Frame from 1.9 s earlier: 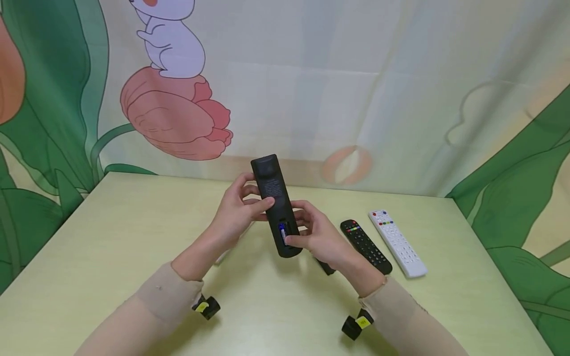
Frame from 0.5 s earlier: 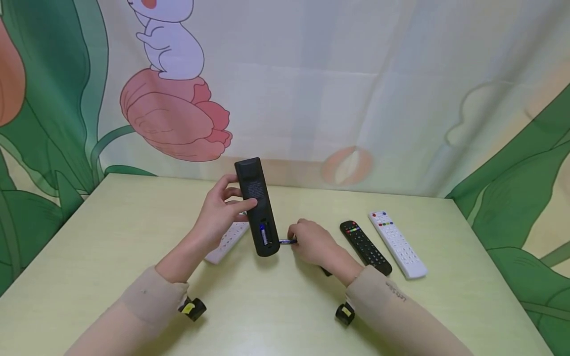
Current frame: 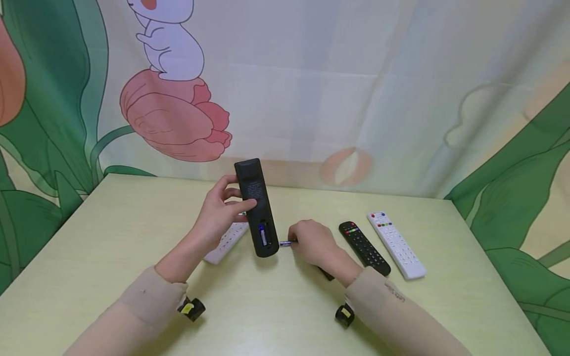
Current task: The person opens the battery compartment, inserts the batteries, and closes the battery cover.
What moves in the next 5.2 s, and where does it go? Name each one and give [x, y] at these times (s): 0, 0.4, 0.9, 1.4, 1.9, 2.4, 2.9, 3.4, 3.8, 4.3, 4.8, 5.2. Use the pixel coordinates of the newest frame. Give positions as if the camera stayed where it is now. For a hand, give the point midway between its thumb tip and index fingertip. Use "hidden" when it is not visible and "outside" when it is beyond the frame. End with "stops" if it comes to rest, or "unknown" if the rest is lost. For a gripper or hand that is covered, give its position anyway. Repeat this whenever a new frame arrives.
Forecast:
long black remote control: [256, 208] [257, 207] [259, 207] [261, 206] [264, 208] [266, 209] [265, 208] [264, 206] [265, 205] [268, 206] stops
blue and silver battery: [287, 244] [291, 232] [294, 224] [291, 227] [284, 232] stops
left hand: [248, 188] [248, 188] [249, 189] [251, 189] [255, 191] [256, 191] [256, 190] [254, 189] [255, 188] [257, 188] stops
right hand: [285, 236] [289, 228] [290, 223] [288, 226] [282, 230] [280, 229] [278, 231] [277, 231] [280, 229] [282, 223] stops

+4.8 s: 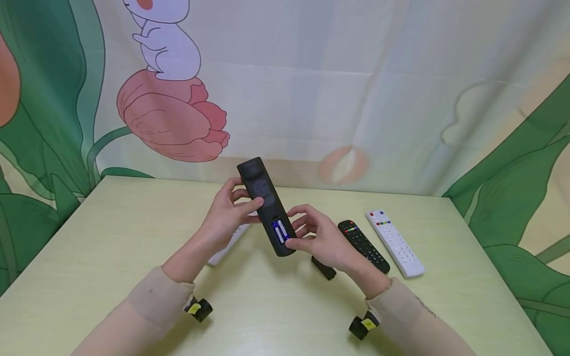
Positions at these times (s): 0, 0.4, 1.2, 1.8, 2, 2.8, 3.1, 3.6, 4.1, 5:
black battery cover: [323, 268] [323, 268] [323, 268] [323, 266] [323, 266] [320, 268] [318, 264] [315, 254] [304, 240] [288, 240]
left hand: [255, 189] [258, 190] [255, 190] [255, 192] [256, 192] [255, 192] [256, 192] [256, 192] [257, 194] [263, 197]
right hand: [281, 222] [283, 222] [299, 238] [309, 250] [309, 251] [306, 249] [306, 247] [305, 240] [297, 228] [284, 231]

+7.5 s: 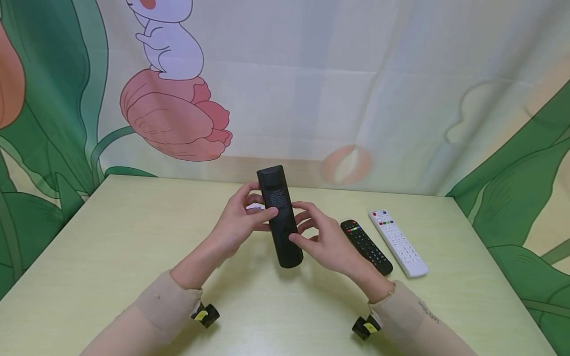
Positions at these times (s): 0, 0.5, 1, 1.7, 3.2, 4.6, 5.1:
long black remote control: [280, 217] [279, 217] [279, 217] [283, 218] [279, 211] [221, 198] [207, 209]
left hand: [270, 197] [268, 198] [269, 197] [273, 201] [273, 198] [226, 187] [214, 198]
right hand: [283, 216] [282, 216] [278, 220] [278, 221] [278, 219] [291, 248] [293, 251]

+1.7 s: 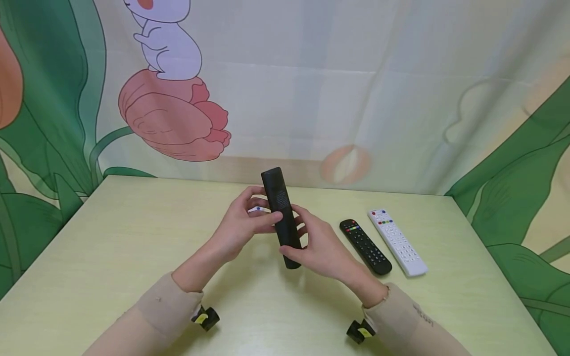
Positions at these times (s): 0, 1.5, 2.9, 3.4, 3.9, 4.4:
long black remote control: [282, 218] [278, 211] [220, 199] [207, 209] [203, 221] [204, 224]
left hand: [272, 201] [272, 198] [225, 188] [213, 198] [211, 210] [212, 210]
right hand: [277, 221] [277, 219] [291, 248] [292, 251] [293, 252] [301, 248]

